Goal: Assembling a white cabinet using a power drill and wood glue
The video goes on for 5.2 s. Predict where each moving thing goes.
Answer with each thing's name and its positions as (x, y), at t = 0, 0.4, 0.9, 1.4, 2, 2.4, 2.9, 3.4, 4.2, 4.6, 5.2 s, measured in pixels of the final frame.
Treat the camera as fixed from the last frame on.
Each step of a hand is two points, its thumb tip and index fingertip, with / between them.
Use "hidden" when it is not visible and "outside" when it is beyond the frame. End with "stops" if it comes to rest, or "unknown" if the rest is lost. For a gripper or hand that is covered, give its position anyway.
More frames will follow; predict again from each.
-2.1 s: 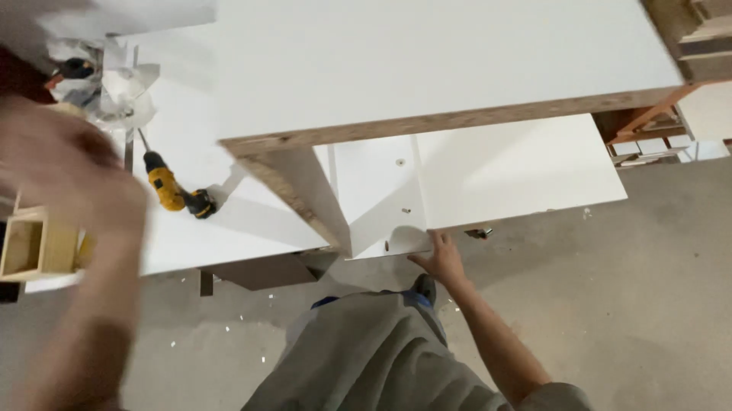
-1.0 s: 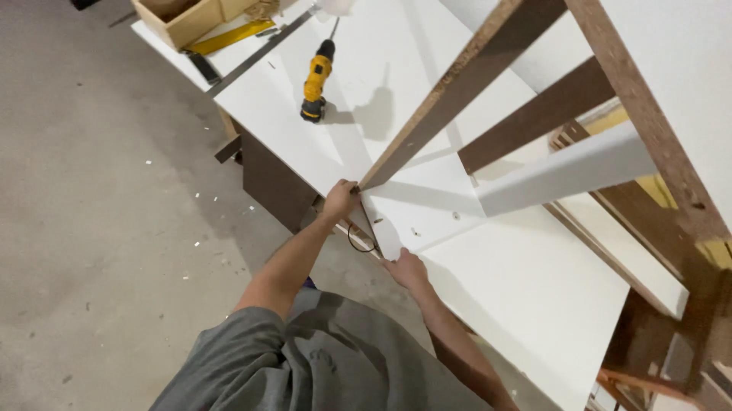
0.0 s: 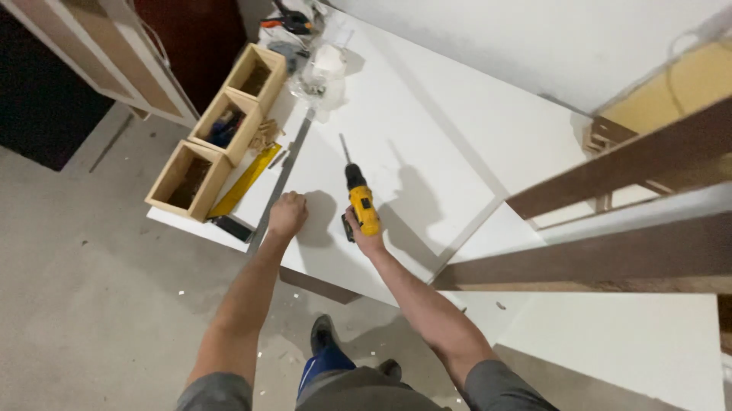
yellow and black cordless drill: (361, 205) (457, 349) (630, 388) (616, 347) (607, 321) (606, 311) stops
white cabinet frame with brown rails: (595, 245) (595, 245) (595, 245) (595, 245) (595, 245) (595, 245) (548, 230) stops
small metal screw: (350, 281) (377, 321) (552, 394) (532, 308) (556, 294) hidden hidden hidden hidden hidden hidden
left hand: (302, 208)/(300, 203) (362, 307)/(365, 306) (517, 364)/(513, 357) (513, 290)/(510, 288) (536, 276)/(533, 276) (440, 307)/(430, 301) (425, 277)/(417, 269) (433, 280)/(419, 275) (427, 277)/(420, 267) stops
right hand: (345, 212)/(347, 210) (435, 358)/(436, 353) (584, 383)/(595, 392) (576, 344)/(579, 338) (580, 321)/(583, 307) (516, 337)/(513, 329) (440, 261)/(443, 254) (442, 265)/(450, 258) stops

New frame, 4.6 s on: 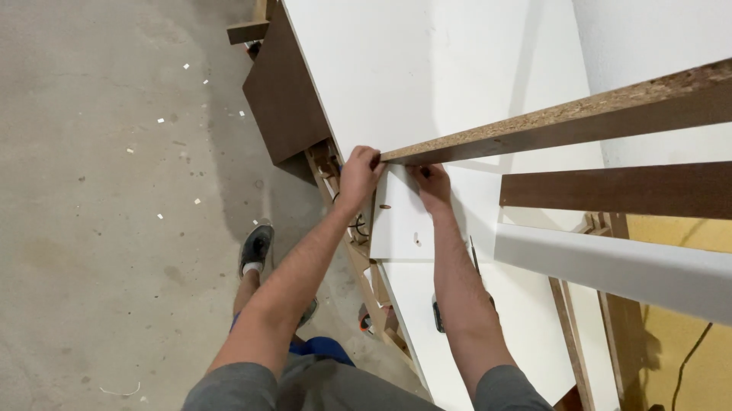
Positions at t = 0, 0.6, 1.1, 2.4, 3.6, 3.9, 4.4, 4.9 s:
yellow and black cordless drill: (439, 315) (439, 315) (439, 315) (439, 315) (482, 204) (481, 196) (472, 182) (469, 179)
left hand: (383, 166)/(379, 153) (386, 163)/(383, 152) (387, 173)/(380, 156) (392, 159)/(386, 152) (396, 160)/(390, 155) (390, 160)/(388, 154) (394, 158)/(389, 154) (398, 157)/(390, 154)
right hand: (410, 164)/(414, 174) (409, 164)/(414, 170) (412, 164)/(416, 171) (446, 338)/(474, 332) (467, 219)/(485, 212) (468, 209)/(483, 199) (462, 195)/(478, 188) (460, 192)/(469, 183)

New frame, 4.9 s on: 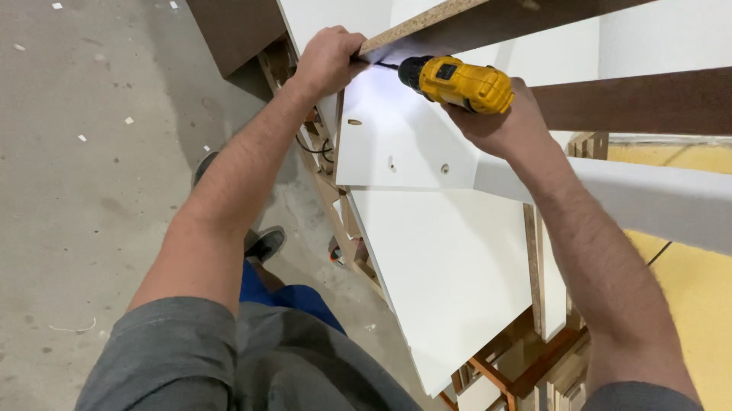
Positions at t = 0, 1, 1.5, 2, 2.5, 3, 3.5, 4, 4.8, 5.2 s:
left hand: (369, 60)/(359, 55) (366, 63)/(358, 54) (364, 64)/(359, 55) (363, 64)/(354, 55) (363, 63)/(359, 54) (360, 64)/(349, 31) (359, 80)/(354, 41) (363, 68)/(359, 57) stops
right hand: (444, 103)/(456, 92) (450, 109)/(452, 93) (450, 106)/(455, 95) (447, 99)/(451, 97) (444, 99)/(453, 93) (446, 106)/(456, 96) (449, 105)/(459, 99) (445, 106)/(450, 94) (429, 104)/(449, 102) (430, 102)/(460, 84)

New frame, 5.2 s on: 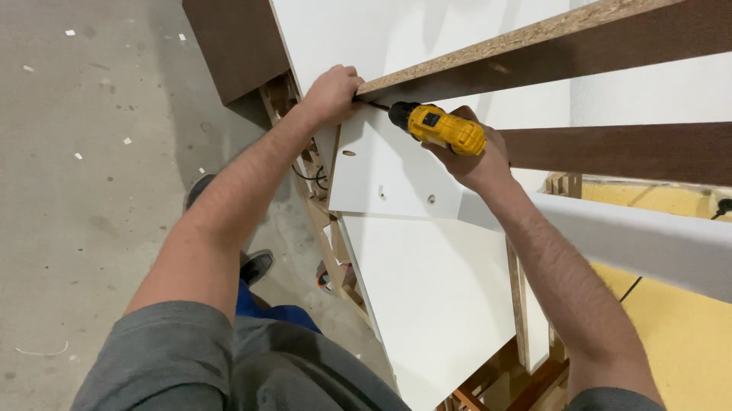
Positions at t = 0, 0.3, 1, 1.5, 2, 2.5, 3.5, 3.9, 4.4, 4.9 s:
left hand: (364, 106)/(361, 98) (363, 106)/(359, 99) (367, 101)/(360, 100) (364, 101)/(360, 101) (363, 102)/(362, 100) (367, 104)/(359, 98) (348, 105)/(357, 88) (347, 105)/(349, 95) (358, 113)/(366, 96) (361, 105)/(365, 97)
right hand: (424, 141)/(450, 126) (423, 145)/(435, 133) (429, 137)/(441, 131) (429, 136)/(448, 133) (433, 134)/(447, 133) (428, 136)/(445, 133) (435, 144)/(446, 137) (431, 142)/(441, 134) (427, 142)/(439, 136) (439, 143)/(446, 131)

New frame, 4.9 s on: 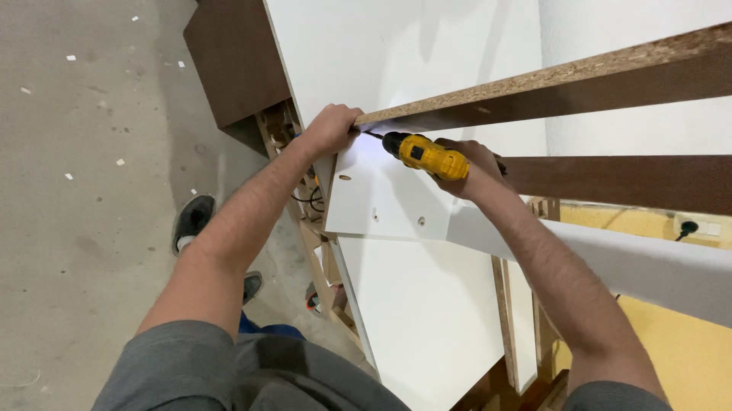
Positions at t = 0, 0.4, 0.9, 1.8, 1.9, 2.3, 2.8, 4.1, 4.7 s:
yellow and black cordless drill: (428, 155) (427, 153) (429, 228) (445, 328) (442, 325) (446, 342) (446, 342) outside outside
white cabinet frame with brown rails: (520, 174) (518, 173) (515, 171) (541, 130) (544, 136) (588, 201) (689, 210) (652, 179) (652, 179)
left hand: (357, 132)/(361, 125) (355, 132)/(359, 124) (356, 131)/(358, 120) (350, 112)/(354, 100) (353, 112)/(352, 102) (491, 121)/(526, 91) outside outside outside
right hand: (430, 168)/(436, 157) (426, 166)/(433, 156) (427, 235)/(434, 218) (430, 304)/(435, 300) (416, 304)/(426, 299) (379, 332)/(388, 353) (416, 338)/(430, 358) (308, 72)/(342, 63) (669, 406)/outside

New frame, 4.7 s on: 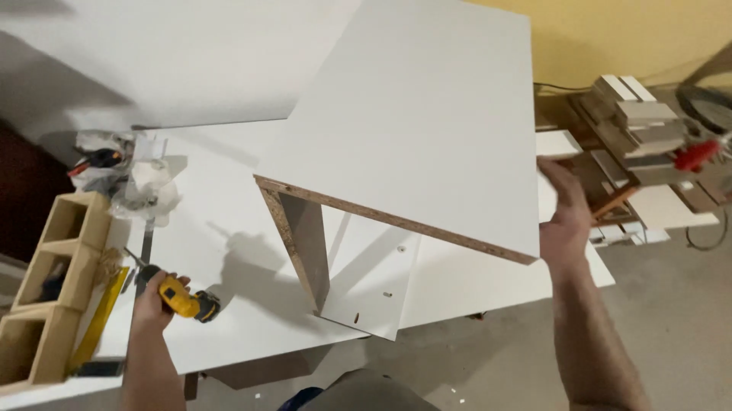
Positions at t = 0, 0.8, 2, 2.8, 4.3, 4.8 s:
white cabinet frame with brown rails: (372, 200) (394, 216) (383, 251) (370, 256) (369, 243) (369, 243)
left hand: (164, 271)/(174, 276) (325, 287)/(314, 284) (358, 187)/(341, 179) (353, 194)/(343, 185) (594, 367)/(584, 377) (643, 315)/(642, 325)
right hand: (517, 201)/(545, 165) (497, 97)/(490, 89) (552, 238)/(564, 240) (529, 249)/(536, 250) (587, 366)/(595, 382) (695, 264)/(688, 263)

